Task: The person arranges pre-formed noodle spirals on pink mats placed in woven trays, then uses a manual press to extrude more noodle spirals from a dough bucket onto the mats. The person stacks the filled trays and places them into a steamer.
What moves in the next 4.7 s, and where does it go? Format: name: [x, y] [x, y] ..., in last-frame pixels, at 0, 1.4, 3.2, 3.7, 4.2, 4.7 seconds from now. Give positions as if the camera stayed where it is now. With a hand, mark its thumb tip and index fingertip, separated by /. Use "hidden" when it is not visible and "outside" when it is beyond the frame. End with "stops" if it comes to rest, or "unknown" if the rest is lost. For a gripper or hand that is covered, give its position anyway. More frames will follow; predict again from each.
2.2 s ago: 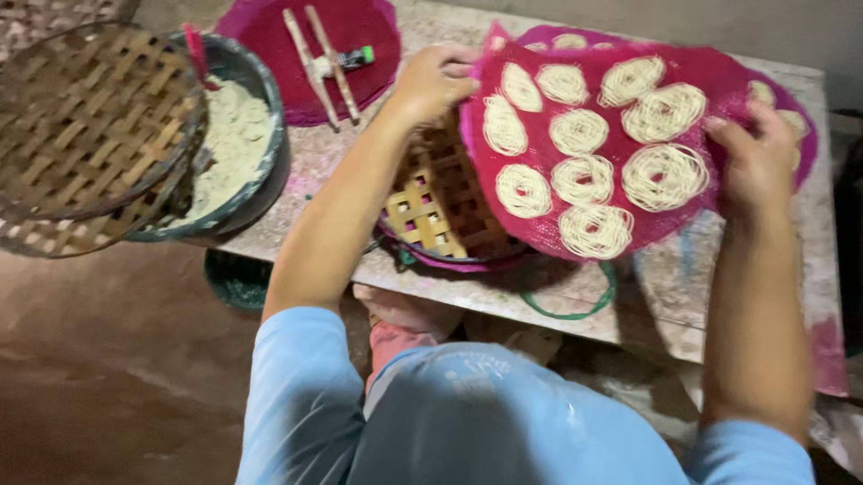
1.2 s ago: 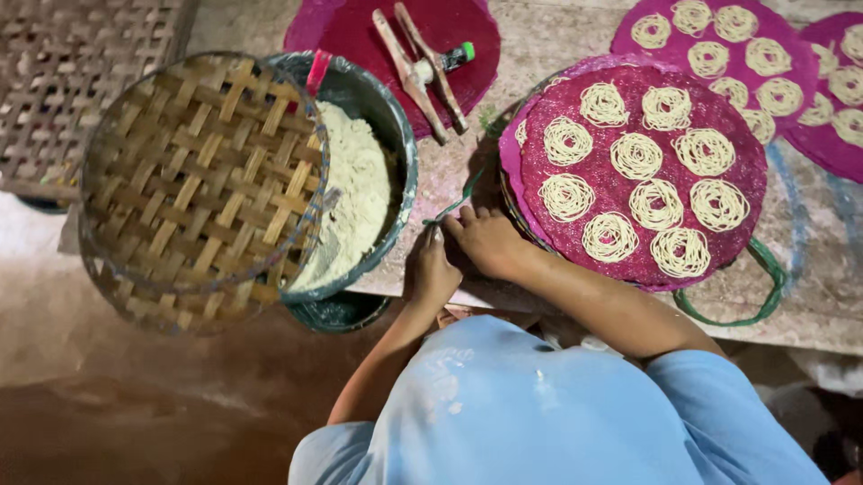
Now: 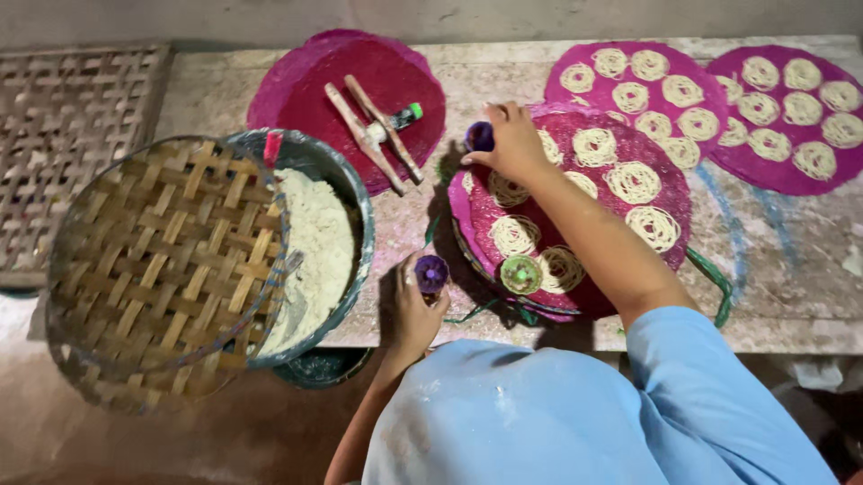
round woven bamboo tray: [155, 388] [147, 383] hidden [108, 342] [567, 184] [557, 211]
small purple plastic cup: [430, 273] [670, 159] [659, 155] [671, 153] stops
left hand: [445, 286]/[420, 251] [163, 390]/[109, 414] unknown
right hand: [464, 160]/[487, 109] [693, 156]/[696, 149] [683, 150]/[689, 142] [674, 149]/[673, 133] [697, 229]/[704, 210] [674, 238]/[686, 230]

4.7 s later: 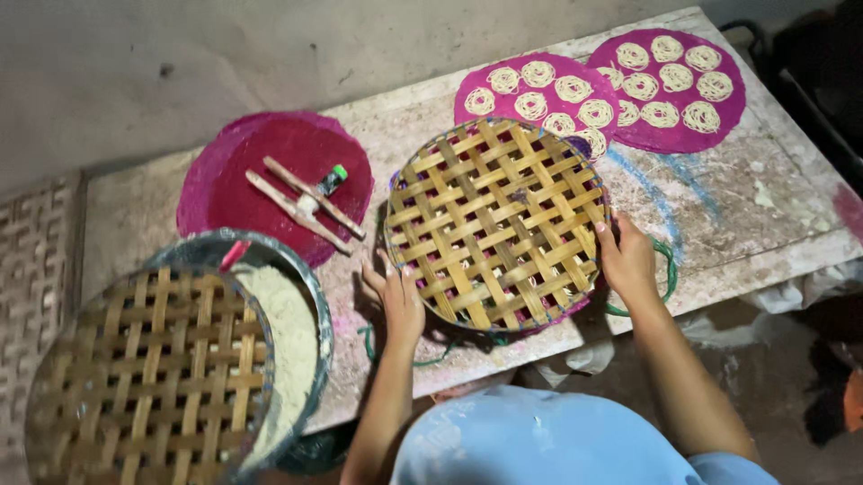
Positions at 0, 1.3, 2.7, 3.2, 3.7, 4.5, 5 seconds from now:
pink mat with twelve noodle spirals: [537, 97] [548, 103] outside [569, 95] [499, 208] [479, 233] [479, 233]
round woven bamboo tray: [495, 224] [426, 258] stops
small amber plastic cup: [390, 334] [390, 334] [390, 334] [390, 334] [390, 334] [460, 340] [402, 163]
left hand: [406, 270]/[381, 248] [488, 79]/[479, 78] outside unknown
right hand: [600, 223]/[609, 212] [609, 55]/[610, 51] outside outside [526, 88]/[524, 77] [462, 329]/[450, 314] [403, 151]/[402, 142]

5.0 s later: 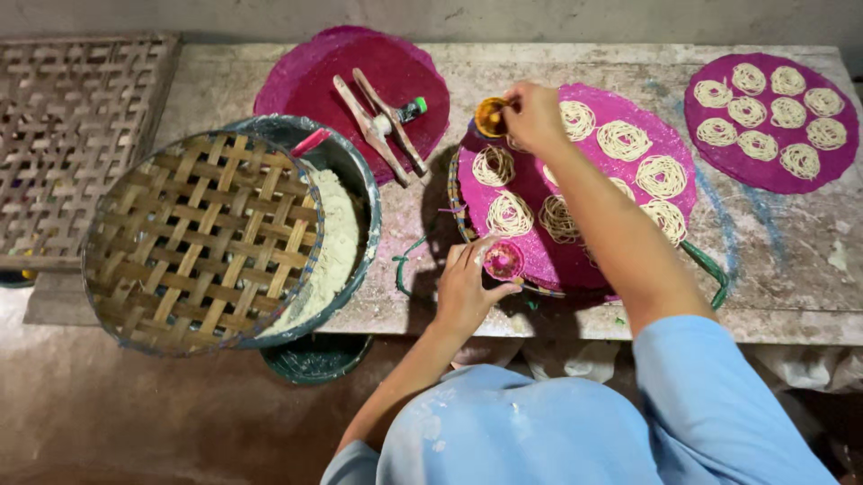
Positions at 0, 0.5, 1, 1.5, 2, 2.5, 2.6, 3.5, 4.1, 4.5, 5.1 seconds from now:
pink mat with ten noodle spirals: [770, 121] [770, 121] [770, 121] [770, 121] [770, 121] [770, 121] [770, 121] [756, 129] [806, 94] [744, 59] [578, 181]
round woven bamboo tray: [202, 242] [202, 242] [212, 234] [351, 135] [564, 185] [577, 187] stops
small amber plastic cup: [494, 116] [651, 121] [671, 131] [670, 138] stops
left hand: [520, 289]/[494, 237] [286, 317]/[248, 300] [149, 323]/[130, 325] [244, 265]/[223, 242] [461, 224]/[440, 197] [554, 247]/[535, 217] [629, 250]/[623, 219] [676, 113]/[654, 119] [749, 29]/[711, 39] outside/[600, 5] [397, 237]/[385, 234]
right hand: [500, 103]/[502, 94] [663, 113]/[663, 101] [653, 130]/[656, 115] [565, 186]/[562, 135] [670, 229]/[692, 207] [759, 212]/[769, 193] [780, 200]/[784, 185] [825, 131]/[818, 141] outside outside [671, 132]/[673, 127]

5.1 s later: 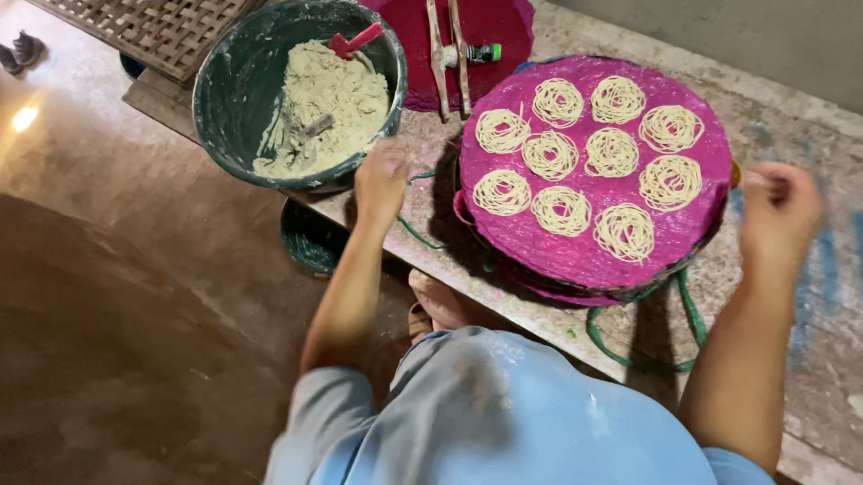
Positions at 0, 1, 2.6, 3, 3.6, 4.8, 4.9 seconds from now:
pink mat with ten noodle spirals: [593, 168] [593, 168] outside outside outside outside outside
round woven bamboo tray: [634, 290] [634, 290] outside outside outside outside outside
small amber plastic cup: [734, 174] [734, 174] outside outside outside outside outside
green rope sling: [667, 361] [850, 230] outside outside outside outside outside
left hand: [413, 166]/[405, 159] [435, 69]/[455, 49] unknown
right hand: [751, 184]/[757, 179] outside unknown

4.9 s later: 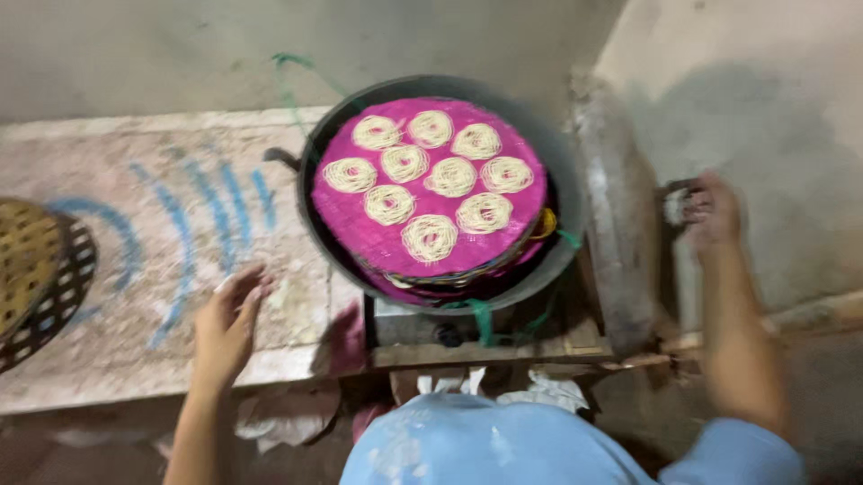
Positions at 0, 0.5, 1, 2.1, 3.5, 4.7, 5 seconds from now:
metal steamer lid with red handle: [618, 216] [517, 177] [472, 190] [334, 195] hidden hidden hidden
left hand: [260, 290]/[262, 270] [339, 222]/[271, 188] [365, 239]/[309, 202] [228, 341]/[258, 328] outside outside outside
right hand: [710, 170]/[698, 181] [554, 89]/[584, 99] [473, 123]/[511, 127] [336, 245]/[337, 222] [112, 301]/[140, 284] outside outside

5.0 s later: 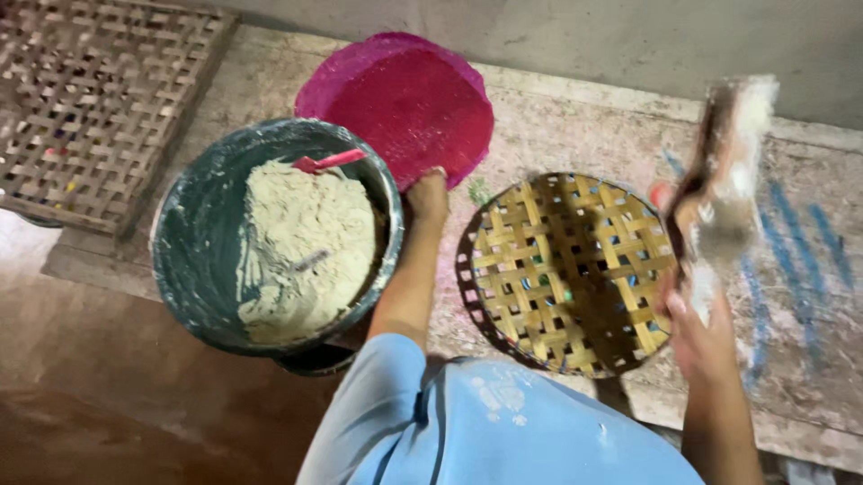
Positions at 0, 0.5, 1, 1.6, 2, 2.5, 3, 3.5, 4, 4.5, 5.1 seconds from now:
wooden noodle press: [717, 195] [841, 353] [787, 304] [562, 284] [536, 272] [537, 263] [535, 250] [555, 231] [512, 222] [519, 221] [532, 193]
dark red mesh mat: [409, 119] [542, 186] [570, 255] [573, 248] stops
left hand: [438, 162]/[437, 166] [562, 266]/[575, 244] [585, 356]/[600, 326] [462, 206]/[491, 217] [444, 211]/[464, 225] [443, 208]/[467, 221] [485, 237]/[515, 251] [480, 271]/[487, 248] [429, 165]/[450, 187] [433, 168]/[453, 186] [476, 188]/[494, 199]
right hand: [672, 298]/[678, 263] [769, 404]/[781, 380] [718, 399]/[718, 354] [621, 311]/[617, 355] [585, 295]/[609, 335] [592, 288]/[616, 318] [596, 276]/[600, 295] [617, 269]/[607, 295] [562, 241]/[577, 270] [569, 238]/[584, 265] [586, 216]/[593, 230]

